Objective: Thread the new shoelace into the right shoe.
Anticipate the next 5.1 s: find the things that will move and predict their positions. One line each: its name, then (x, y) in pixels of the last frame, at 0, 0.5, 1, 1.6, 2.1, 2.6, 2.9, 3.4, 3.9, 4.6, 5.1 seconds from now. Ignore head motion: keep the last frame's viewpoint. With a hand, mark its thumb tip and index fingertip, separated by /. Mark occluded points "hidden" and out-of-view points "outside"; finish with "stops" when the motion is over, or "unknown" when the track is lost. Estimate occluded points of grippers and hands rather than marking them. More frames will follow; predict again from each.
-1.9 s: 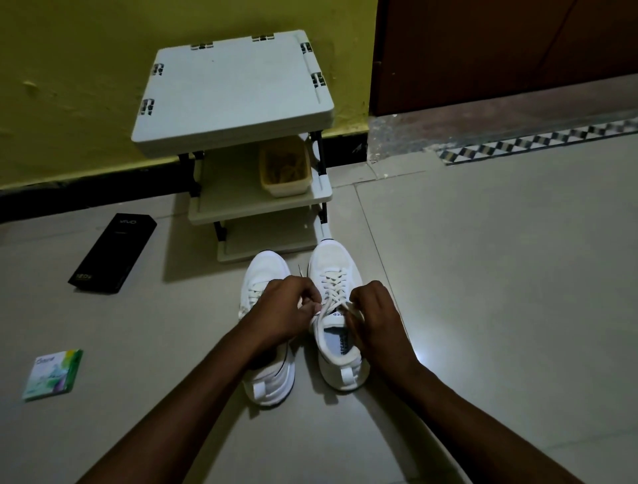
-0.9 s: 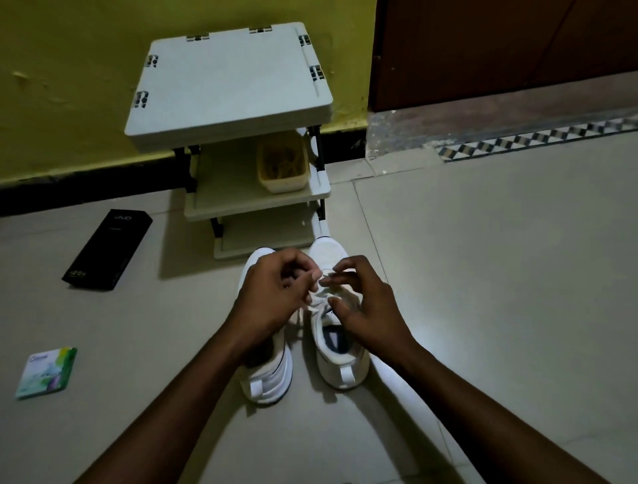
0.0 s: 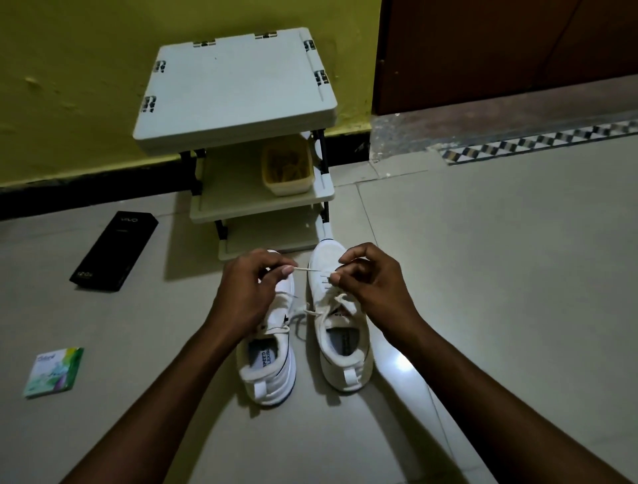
white shoelace: (327, 284) (333, 284) (342, 299) (347, 297) (348, 296) (347, 299) (347, 297) (348, 297) (349, 299) (348, 296) (347, 293)
left hand: (289, 268)/(296, 267) (262, 278)/(268, 282) (329, 304)/(321, 303) (347, 306)/(338, 311) (353, 308)/(340, 318) (350, 307)/(350, 302) (352, 314)/(351, 310) (352, 312)/(349, 309) (347, 306)/(338, 299) (353, 315)/(336, 284) (344, 301)/(336, 292)
right hand: (334, 277)/(345, 265) (354, 275)/(360, 271) (353, 319)/(358, 305) (365, 317)/(365, 302) (363, 316)/(366, 302) (361, 317)/(368, 303) (361, 317)/(367, 304) (360, 316)/(369, 301) (360, 320)/(369, 298) (364, 317)/(367, 300) (365, 306)/(361, 306)

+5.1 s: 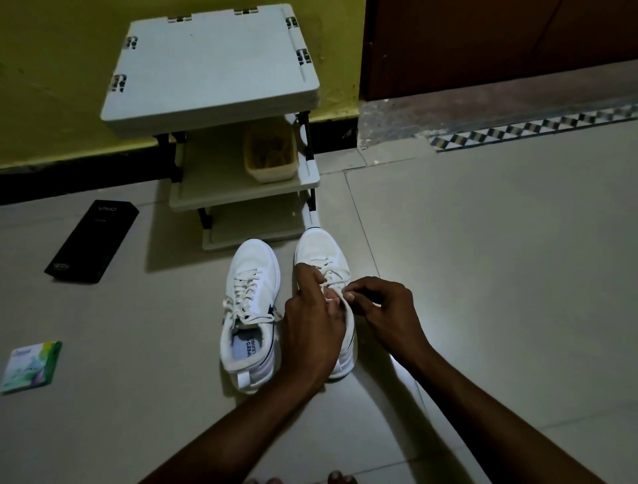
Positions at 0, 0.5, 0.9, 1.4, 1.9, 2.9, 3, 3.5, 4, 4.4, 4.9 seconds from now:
white shoelace: (332, 281) (330, 283) (330, 282) (333, 281) (329, 281) (330, 286) (330, 286) (327, 286) (328, 294) (323, 294) (319, 276)
left hand: (328, 289)/(319, 280) (326, 293)/(315, 279) (336, 299)/(316, 279) (335, 302)/(323, 283) (321, 298)/(316, 279) (317, 290)/(319, 295) (318, 290)/(318, 293) (316, 298)/(313, 294) (296, 269)/(312, 255) (298, 244)/(307, 256) (307, 221)/(312, 213)
right hand: (350, 295)/(346, 295) (345, 294)/(346, 295) (357, 301)/(356, 300) (362, 286)/(359, 294) (353, 291)/(353, 295) (380, 285)/(369, 292) (375, 282)/(365, 291) (358, 271)/(368, 285) (362, 254)/(359, 254) (351, 229)/(355, 211) (337, 206)/(333, 209)

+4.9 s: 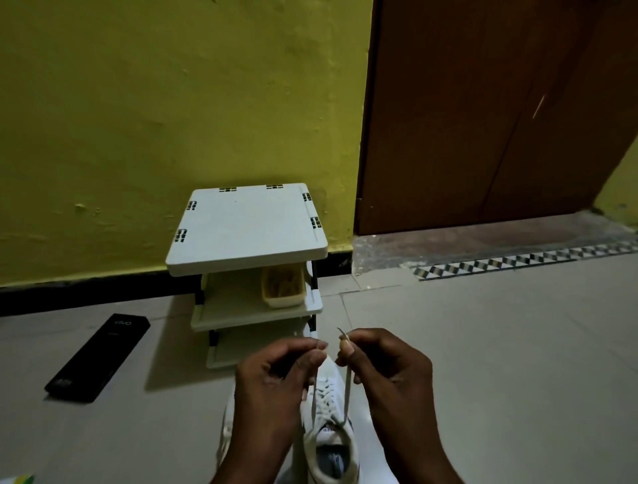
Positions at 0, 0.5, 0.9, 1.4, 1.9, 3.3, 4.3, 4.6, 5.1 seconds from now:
white shoelace: (330, 404) (331, 412) (331, 412) (330, 414) (325, 410) (312, 406) (334, 406) stops
left hand: (320, 354)/(326, 349) (314, 339)/(319, 340) (317, 340)/(321, 340) (318, 343)/(321, 343) (314, 421)/(308, 418) (288, 401)/(288, 412) (332, 396)/(333, 406) (330, 404)/(317, 405) (342, 421)/(319, 411)
right hand: (344, 344)/(341, 347) (346, 343)/(345, 348) (338, 347)/(336, 347) (339, 349)/(337, 349) (337, 408)/(346, 396) (299, 443)/(301, 431) (350, 391)/(344, 386) (349, 394)/(343, 388) (354, 396)/(345, 394)

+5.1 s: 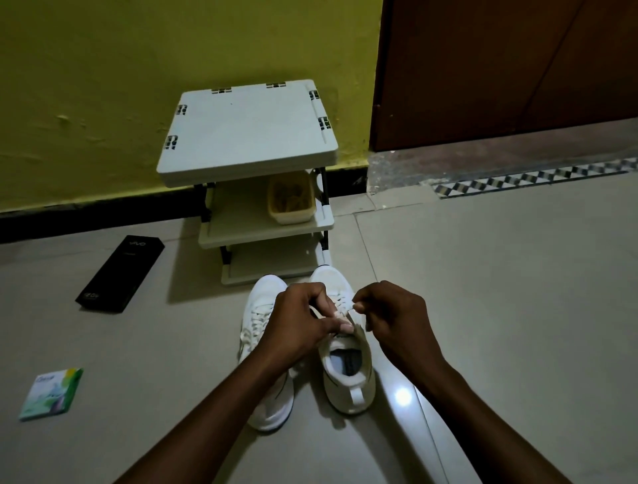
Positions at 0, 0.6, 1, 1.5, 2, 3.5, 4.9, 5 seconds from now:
white shoelace: (342, 313) (341, 318) (338, 325) (339, 332) (344, 330) (347, 325) (355, 317) (355, 317)
left hand: (353, 328)/(329, 319) (342, 312)/(331, 322) (307, 311)/(300, 319) (294, 372)/(300, 353) (315, 308)/(308, 326) (328, 320)/(332, 317) (349, 316)/(347, 322) (350, 318)/(349, 322)
right hand: (366, 306)/(357, 304) (353, 307)/(364, 315) (371, 320)/(394, 327) (389, 334)/(417, 345) (379, 340)/(391, 351) (365, 311)/(367, 317) (362, 314)/(354, 303) (358, 315)/(353, 307)

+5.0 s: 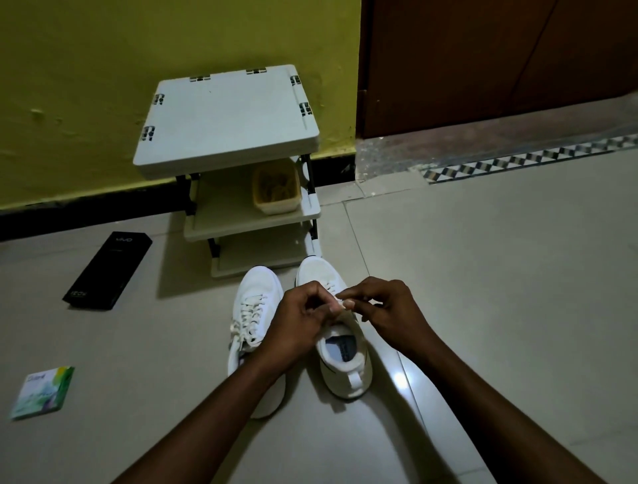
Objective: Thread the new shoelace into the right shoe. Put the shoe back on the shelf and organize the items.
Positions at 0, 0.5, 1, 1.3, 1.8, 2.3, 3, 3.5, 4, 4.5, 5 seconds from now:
white sneaker (right shoe): (337, 329) (337, 329) (337, 329) (337, 329) (337, 329) (337, 329) (323, 324) (316, 355) (278, 362) (230, 139) (253, 73)
white sneaker (left shoe): (253, 334) (253, 334) (253, 334) (253, 334) (253, 334) (253, 334) (249, 339) (225, 378) (111, 380) (104, 175) (163, 85)
white shoelace: (340, 303) (330, 308) (332, 308) (329, 313) (330, 317) (330, 317) outside stops
left hand: (337, 306)/(336, 310) (316, 294)/(324, 293) (320, 306)/(329, 301) (288, 313)/(301, 313) (280, 329)/(293, 323) (287, 328)/(298, 327) (248, 402)/(263, 368) (239, 406)/(249, 368) (130, 367)/(87, 358) (87, 176)/(31, 92) (162, 92)/(130, 45)
right hand: (346, 302)/(340, 295) (342, 305)/(341, 302) (340, 304)/(340, 297) (364, 310)/(362, 303) (379, 317)/(371, 313) (378, 318)/(370, 316) (352, 396)/(340, 366) (315, 400)/(320, 366) (261, 406)/(297, 336) (214, 147)/(217, 89) (244, 74)/(233, 35)

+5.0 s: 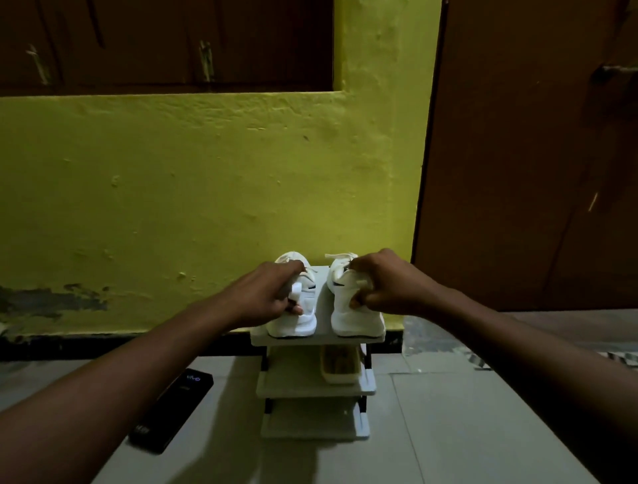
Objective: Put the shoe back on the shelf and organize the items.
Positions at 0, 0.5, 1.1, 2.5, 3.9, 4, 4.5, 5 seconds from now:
white sneaker (right shoe): (352, 297) (338, 294) (344, 290) stops
black Vivo phone box: (171, 411) (171, 411) hidden (181, 404) (204, 21) (223, 9) (301, 59) (311, 92)
small green and white Odonil box: outside outside outside outside outside outside (264, 41) (273, 77)
left hand: (297, 304)/(295, 286) (301, 307)/(304, 283) (249, 334)/(244, 314) outside outside outside (275, 48)/(260, 54) (279, 79)/(270, 91)
right hand: (350, 303)/(346, 278) (337, 302)/(336, 282) (274, 323)/(275, 301) (144, 416)/(186, 376) outside outside (276, 35)/(306, 45) (285, 77)/(314, 72)

